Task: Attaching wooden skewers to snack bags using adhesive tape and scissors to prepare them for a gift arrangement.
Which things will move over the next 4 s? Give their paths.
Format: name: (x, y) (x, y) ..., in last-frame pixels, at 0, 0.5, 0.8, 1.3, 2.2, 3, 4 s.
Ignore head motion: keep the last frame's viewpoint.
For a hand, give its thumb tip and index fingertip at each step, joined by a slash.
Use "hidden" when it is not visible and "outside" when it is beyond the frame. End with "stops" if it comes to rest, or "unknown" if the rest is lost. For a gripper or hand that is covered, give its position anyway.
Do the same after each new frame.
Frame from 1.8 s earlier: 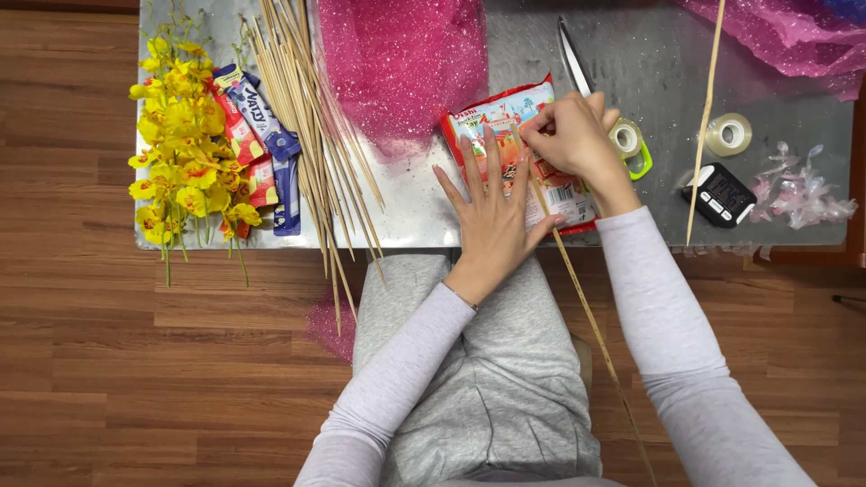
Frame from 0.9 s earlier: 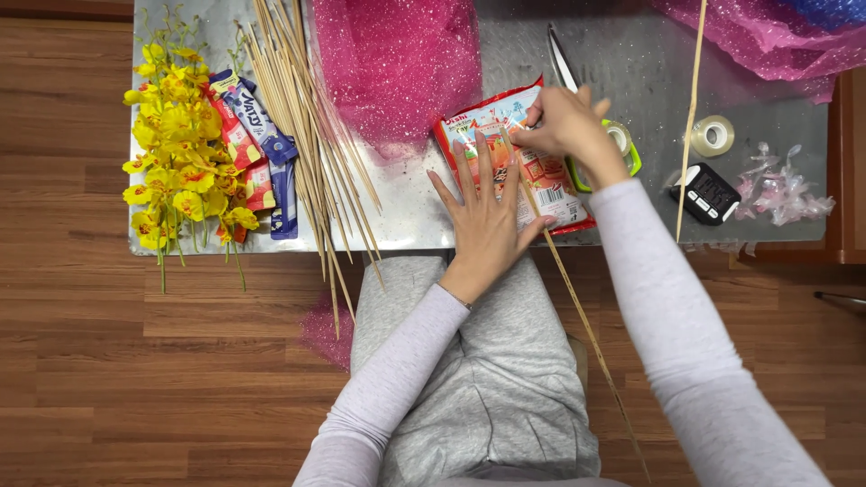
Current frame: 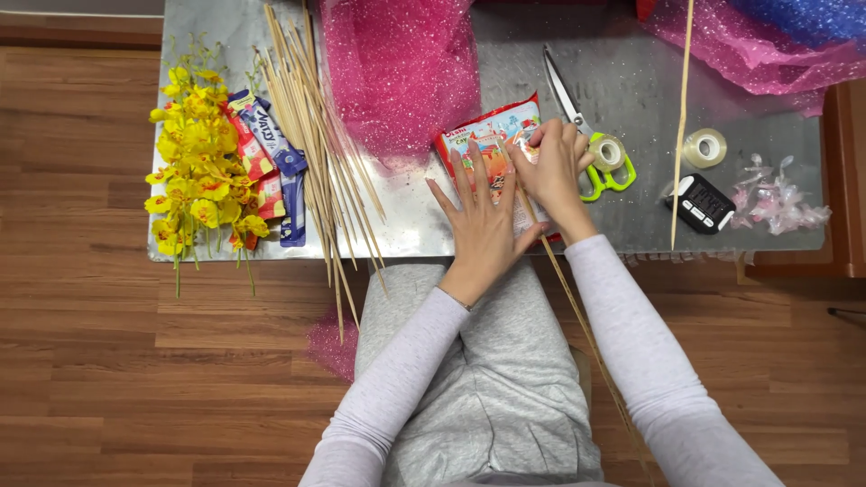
long wooden skewer: (574, 306) (571, 303) (570, 302) (504, 141) (578, 309) (575, 305) (584, 317)
left hand: (546, 223)/(512, 167) (541, 225)/(509, 165) (532, 228)/(509, 167) (529, 227)/(505, 165) (526, 232)/(506, 169) (533, 225)/(510, 168) (478, 265)/(466, 164)
right hand: (508, 149)/(536, 141) (508, 155)/(537, 140) (507, 171)/(500, 162) (500, 175)/(497, 155) (503, 170)/(489, 145) (526, 176)/(516, 154) (513, 195)/(507, 184)

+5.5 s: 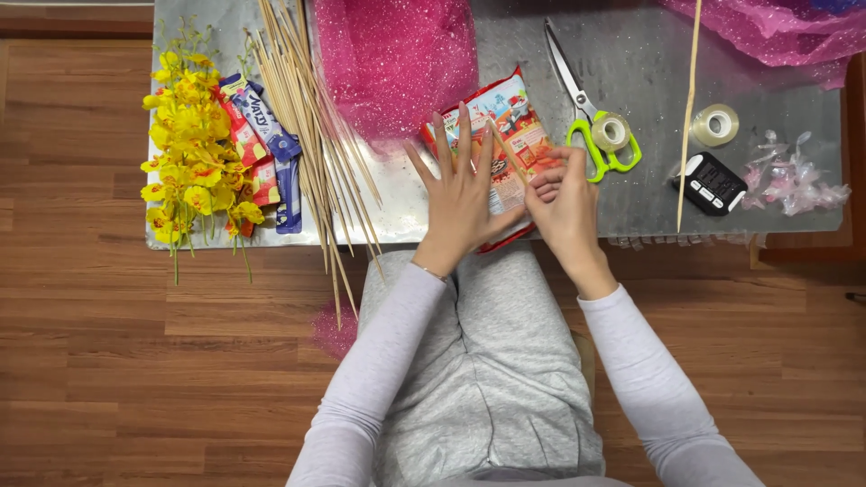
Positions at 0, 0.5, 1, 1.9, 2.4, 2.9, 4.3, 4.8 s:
long wooden skewer: (517, 165) (518, 165) (587, 284) (584, 287) (584, 288) (583, 290) stops
left hand: (528, 205)/(492, 125) (529, 199)/(487, 128) (522, 192)/(486, 127) (542, 188)/(492, 116) (541, 191)/(492, 115) (542, 192)/(491, 116) (544, 202)/(490, 120) (541, 201)/(489, 120)
right hand: (531, 193)/(551, 156) (538, 185)/(561, 151) (536, 199)/(557, 161) (522, 148)/(523, 147) (517, 146)/(520, 146) (518, 147)/(523, 150) (517, 157)/(525, 154) (512, 153)/(531, 139)

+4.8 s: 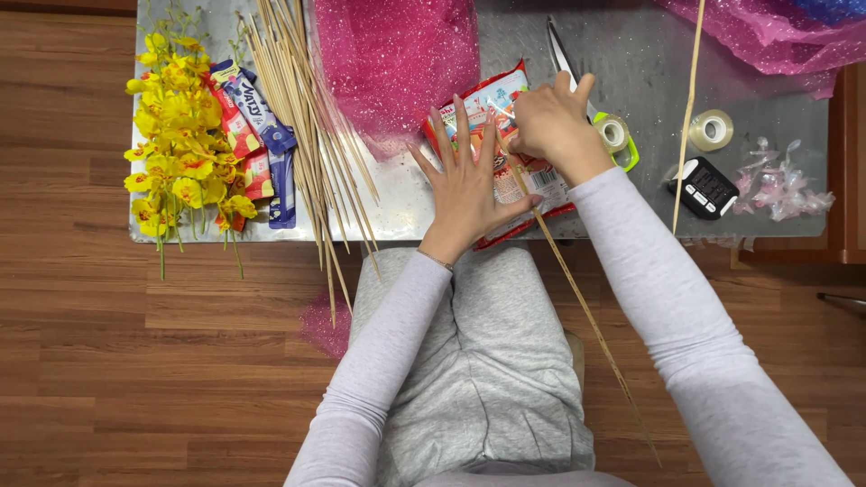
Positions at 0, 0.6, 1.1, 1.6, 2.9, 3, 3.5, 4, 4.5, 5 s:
long wooden skewer: (576, 291) (575, 288) (551, 244) (507, 147) (506, 147) (505, 148) (579, 311) (579, 311) (579, 311) (574, 290)
left hand: (541, 198)/(492, 115) (536, 199)/(492, 116) (528, 193)/(490, 114) (508, 185)/(490, 114) (496, 186)/(487, 115) (498, 193)/(487, 115) (339, 172)/(401, 90) (350, 180)/(439, 103) (380, 172)/(452, 96) (546, 190)/(490, 112)
right hand: (512, 148)/(533, 134) (506, 141)/(531, 131) (507, 130)/(539, 132) (503, 172)/(501, 163) (497, 184)/(497, 157) (499, 184)/(498, 165) (555, 163)/(528, 148) (555, 181)/(552, 170) (707, 177)/(703, 175) (531, 164)/(532, 154)

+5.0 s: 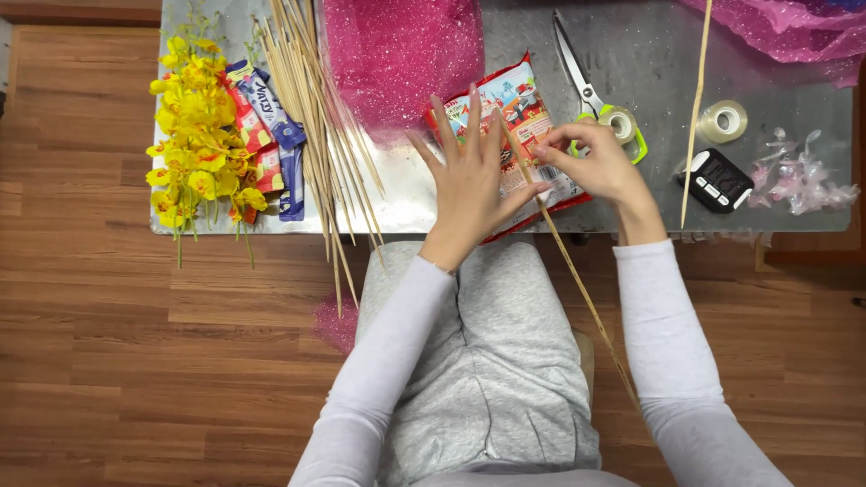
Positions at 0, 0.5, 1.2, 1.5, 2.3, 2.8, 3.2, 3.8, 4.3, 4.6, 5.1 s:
long wooden skewer: (580, 283) (585, 275) (584, 274) (583, 274) (570, 249) (582, 273) (585, 275) (570, 261) (574, 266) (576, 271) (553, 223)
left hand: (553, 182)/(497, 104) (553, 183)/(497, 107) (551, 182)/(498, 108) (551, 182)/(499, 108) (535, 192)/(496, 111) (537, 190)/(497, 112) (540, 189)/(495, 111) (537, 188)/(492, 111) (539, 189)/(491, 113) (538, 190)/(492, 115) (524, 177)/(511, 132)
right hand: (538, 157)/(539, 147) (525, 143)/(528, 140) (520, 142)/(530, 142) (512, 144)/(529, 142) (514, 145)/(531, 140) (513, 149)/(532, 141) (516, 150)/(533, 139) (507, 146)/(542, 123) (511, 138)/(544, 115) (511, 138)/(546, 114) (508, 135)/(536, 119)

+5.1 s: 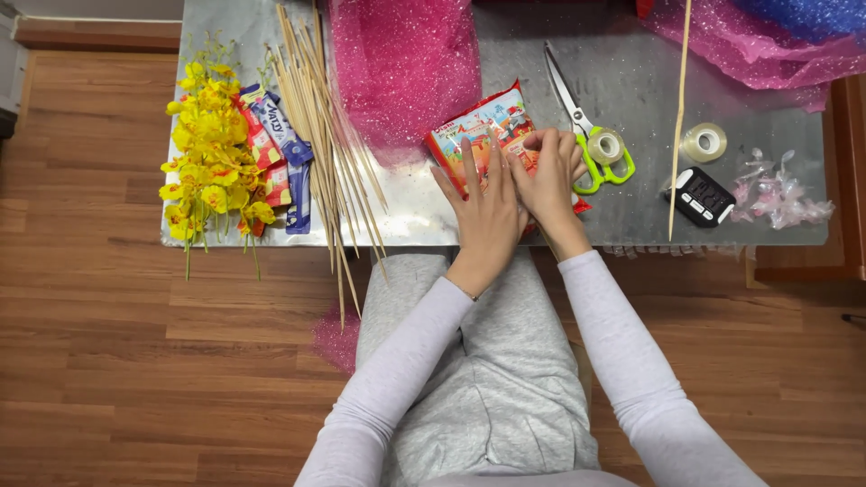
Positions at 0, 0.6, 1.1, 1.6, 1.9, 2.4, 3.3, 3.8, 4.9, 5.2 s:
long wooden skewer: (547, 239) (510, 161) (559, 263) (575, 306) (575, 306) (575, 306) (574, 296) stops
left hand: (519, 196)/(507, 153) (527, 214)/(502, 157) (533, 212)/(494, 154) (383, 186)/(441, 122) (369, 183)/(440, 127) (514, 239)/(481, 153) (538, 221)/(497, 146) stops
right hand: (504, 158)/(530, 143) (512, 156)/(534, 147) (524, 159)/(533, 153) (549, 184)/(521, 184) (534, 219)/(516, 209) (605, 200)/(603, 190) (521, 182)/(522, 176) (526, 182)/(529, 179) (526, 187)/(531, 184) (521, 190)/(530, 187)

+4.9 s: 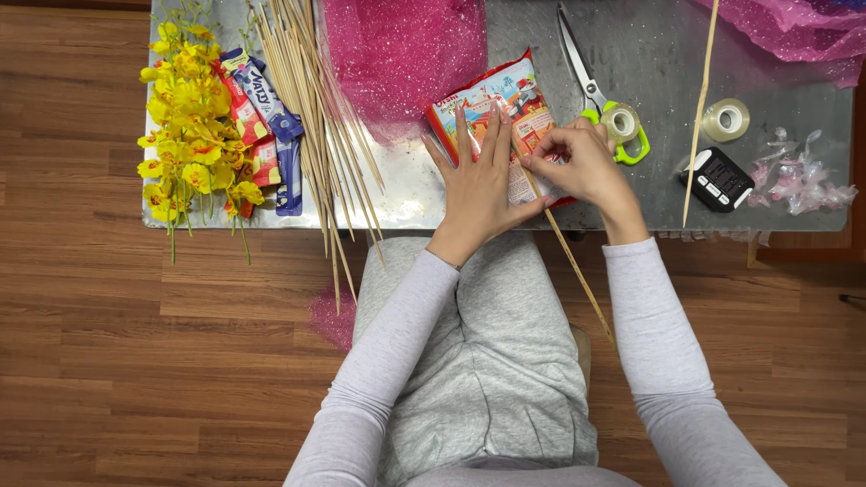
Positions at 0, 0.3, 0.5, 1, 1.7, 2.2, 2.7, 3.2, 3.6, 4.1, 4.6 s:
long wooden skewer: (580, 276) (579, 276) (579, 276) (580, 279) (577, 282) (578, 281) (577, 283) (578, 281) (571, 272) (574, 270) (563, 254)
left hand: (547, 200)/(506, 119) (545, 200)/(506, 118) (544, 204)/(506, 118) (538, 205)/(508, 118) (540, 206)/(505, 117) (546, 205)/(505, 119) (545, 206)/(503, 120) (541, 208)/(501, 120) (536, 209)/(502, 120) (543, 209)/(501, 121) (534, 233)/(514, 167)
right hand: (533, 164)/(539, 161) (528, 167)/(538, 164) (526, 167)/(542, 166) (520, 167)/(544, 165) (518, 172)/(542, 165) (537, 162)/(548, 164) (537, 165)/(556, 155) (521, 155)/(556, 135) stops

